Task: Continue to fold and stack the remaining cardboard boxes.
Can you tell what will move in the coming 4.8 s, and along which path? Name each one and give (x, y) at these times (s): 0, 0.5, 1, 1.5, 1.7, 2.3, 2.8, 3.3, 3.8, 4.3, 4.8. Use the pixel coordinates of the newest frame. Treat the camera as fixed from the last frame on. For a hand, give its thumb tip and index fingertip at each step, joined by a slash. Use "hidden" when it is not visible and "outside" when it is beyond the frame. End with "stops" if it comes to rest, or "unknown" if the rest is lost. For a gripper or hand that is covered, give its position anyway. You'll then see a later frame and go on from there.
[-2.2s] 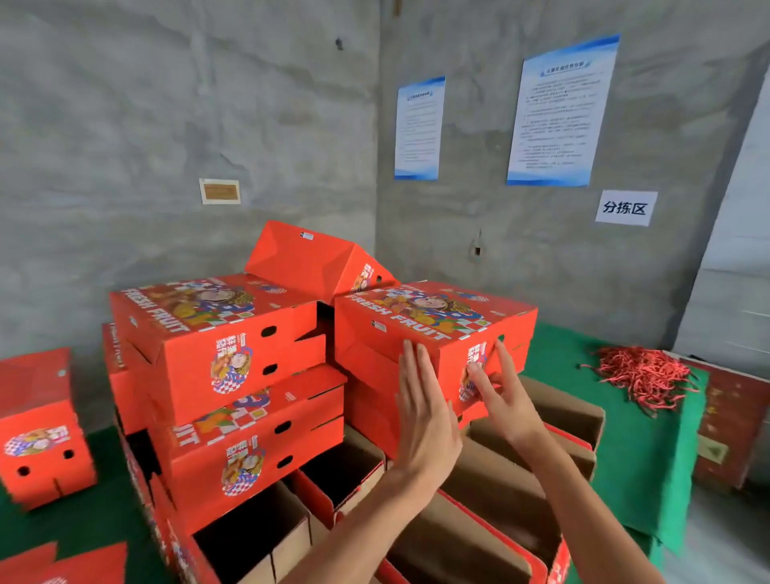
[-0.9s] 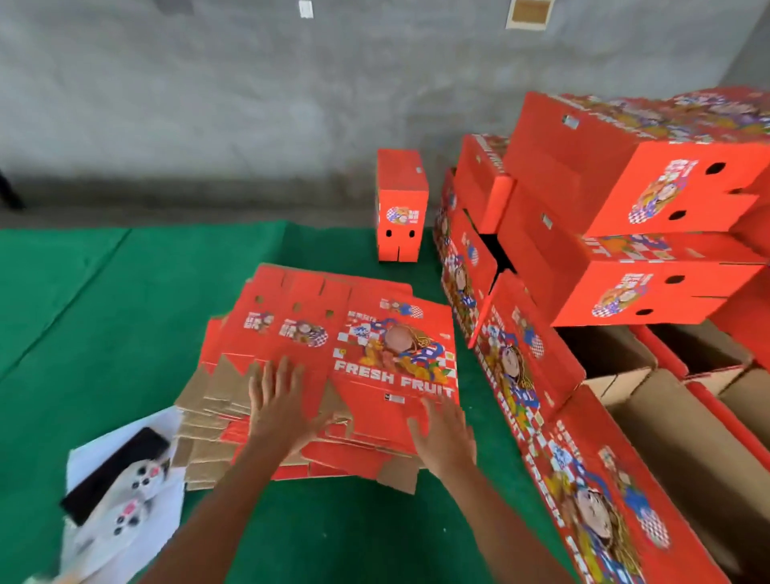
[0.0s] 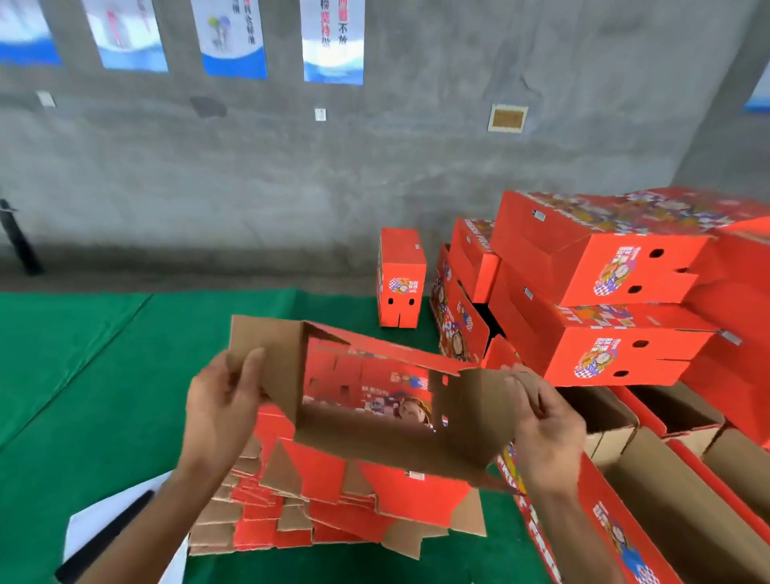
red fruit box: (373, 397) (365, 412) (372, 376) (370, 365) (377, 367) (393, 384) (390, 378) (390, 382) (397, 393) (409, 329) (680, 278)
left hand: (260, 353)/(259, 379) (232, 326)/(249, 311) (314, 327)/(240, 282) (292, 352)/(261, 276) (292, 346)/(303, 277) (359, 355)/(367, 344) (369, 337)/(332, 302) (382, 348)/(334, 289) (357, 337)/(327, 346) (327, 262)/(311, 282) (577, 232)/(513, 199)
right hand: (509, 382)/(505, 370) (447, 351)/(432, 334) (477, 328)/(463, 303) (440, 341)/(433, 316) (430, 324)/(428, 316) (442, 345)/(442, 325) (422, 360)/(433, 326) (411, 365)/(436, 334) (473, 387)/(465, 406) (516, 321)/(477, 331) outside

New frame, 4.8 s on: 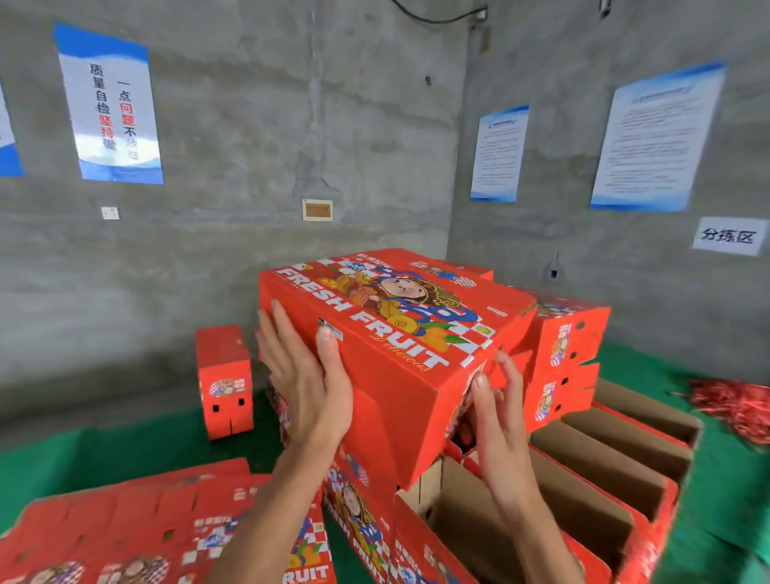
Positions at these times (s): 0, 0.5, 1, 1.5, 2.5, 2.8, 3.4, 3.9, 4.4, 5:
red fruit box: (391, 349) (477, 359) (429, 330) (404, 325) (396, 328) stops
red fruit box: (180, 548) (180, 548) (180, 548) (180, 548) (183, 581) (181, 571) (226, 538) outside outside outside
left hand: (315, 330)/(271, 306) (444, 358)/(396, 327) (396, 322)/(363, 307) (408, 343)/(358, 322) outside outside outside outside outside outside
right hand: (477, 375)/(491, 345) (558, 391)/(568, 359) (469, 341)/(487, 321) (421, 361)/(427, 339) outside outside (322, 556)/(337, 528) (277, 569)/(283, 562) outside/(275, 581) outside

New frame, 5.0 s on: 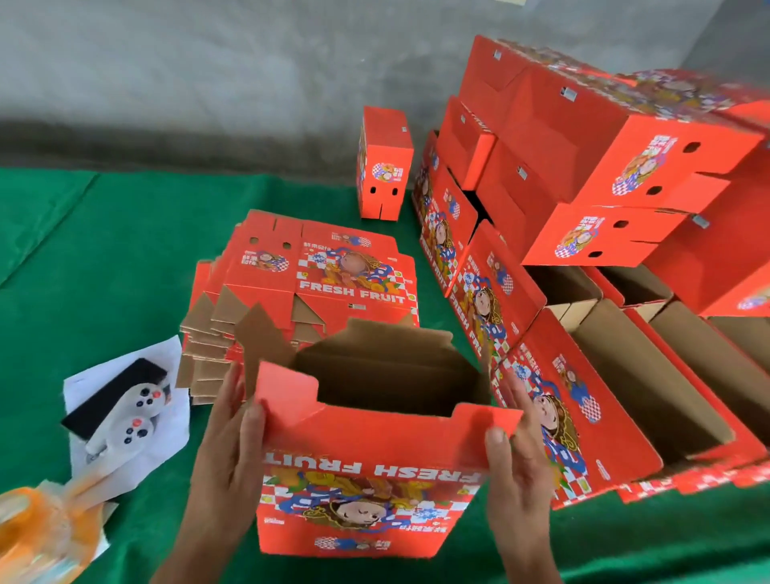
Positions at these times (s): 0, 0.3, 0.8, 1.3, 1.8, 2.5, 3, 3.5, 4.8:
red fruit box: (373, 446) (406, 451) (423, 473) (402, 476) (393, 480) (397, 472) (386, 475) stops
left hand: (257, 408)/(259, 363) (296, 429)/(280, 384) (292, 470)/(343, 413) (345, 401)/(329, 334) (331, 395)/(356, 401) (369, 389)/(338, 352) (430, 432)/(423, 367) (416, 435)/(473, 379) (425, 511)/(418, 438)
right hand: (490, 424)/(471, 412) (479, 426)/(509, 388) (486, 460)/(479, 401) (484, 454)/(462, 401) (459, 396)/(440, 381) (502, 399)/(456, 432) (469, 448)/(455, 502) (468, 444)/(436, 490) (420, 401)/(434, 359)

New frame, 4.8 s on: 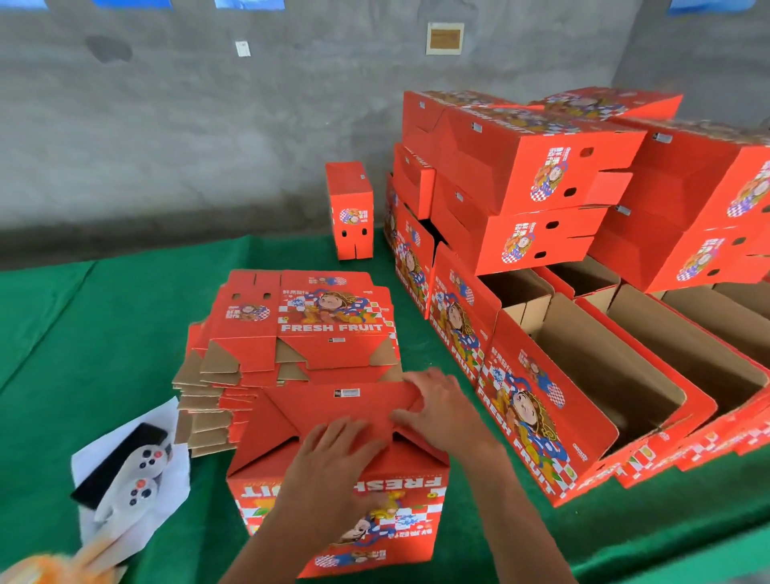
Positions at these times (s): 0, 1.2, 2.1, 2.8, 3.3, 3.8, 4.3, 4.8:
red fruit box: (343, 470) (341, 466) (331, 459) (442, 257) (601, 271) (551, 270) (523, 262) (551, 271)
left hand: (397, 508)/(388, 444) (361, 412)/(320, 380) (328, 401)/(296, 381) (368, 244)/(333, 178) (704, 363)/(598, 249) (638, 308)/(581, 249) (581, 296)/(543, 251) (454, 333)/(430, 302)
right hand: (387, 410)/(397, 371) (430, 431)/(417, 493) (420, 437)/(408, 478) (516, 302)/(545, 237) (708, 333)/(739, 302) (652, 294)/(665, 277) (617, 298)/(622, 279) (492, 311)/(482, 309)

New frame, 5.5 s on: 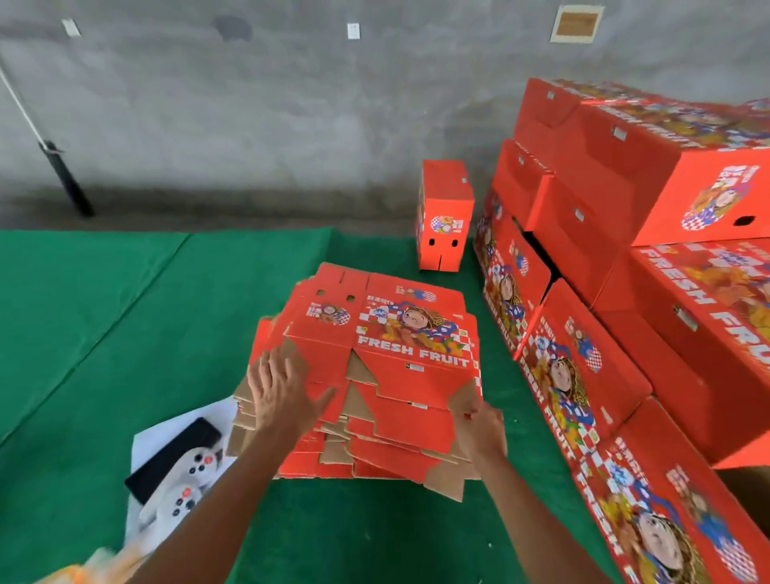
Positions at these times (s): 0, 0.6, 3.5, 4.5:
red fruit box: (367, 343) (377, 337) (439, 544) (429, 550)
left hand: (337, 385)/(286, 353) (347, 379)/(319, 337) (297, 543)/(261, 469) (381, 580)/(397, 495)
right hand: (459, 410)/(468, 411) (472, 387)/(470, 399) (562, 527)/(552, 519) (625, 492)/(579, 459)

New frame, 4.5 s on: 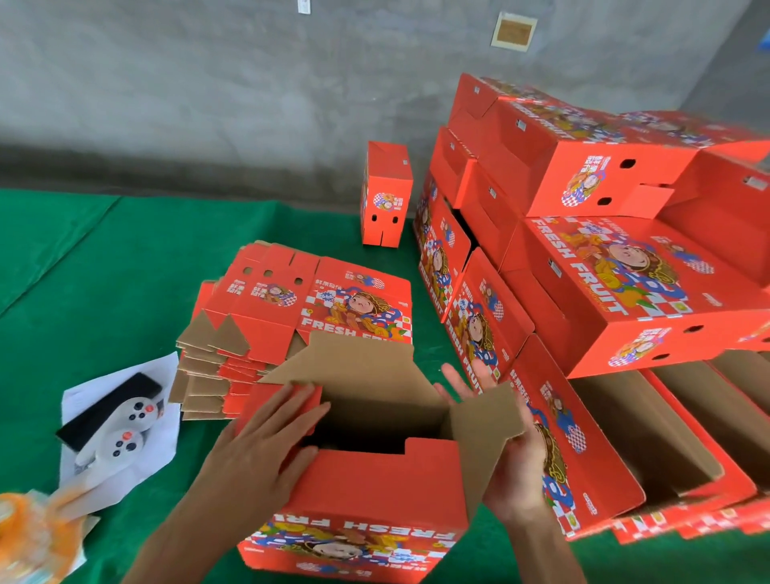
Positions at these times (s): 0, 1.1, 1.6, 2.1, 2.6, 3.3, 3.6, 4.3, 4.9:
red fruit box: (361, 470) (354, 480) (345, 474) (395, 338) outside (741, 205) (745, 215) (612, 211) (612, 211)
red fruit box: (313, 307) (313, 307) (313, 307) (313, 307) (313, 307) (313, 307) (313, 307) (307, 313) (343, 290)
left hand: (314, 446)/(329, 394) (334, 434)/(294, 363) (317, 386)/(266, 367) (338, 224)/(276, 202) (749, 140)/(617, 93) (688, 239)/(632, 198) (622, 230)/(593, 208) (285, 361)/(237, 322) (296, 341)/(272, 307)
right hand: (498, 382)/(469, 361) (384, 446)/(398, 390) (446, 436)/(428, 487) (508, 345)/(497, 401) outside (736, 283)/(769, 248) (641, 262)/(643, 244) (397, 376)/(410, 383) (416, 345)/(413, 337)

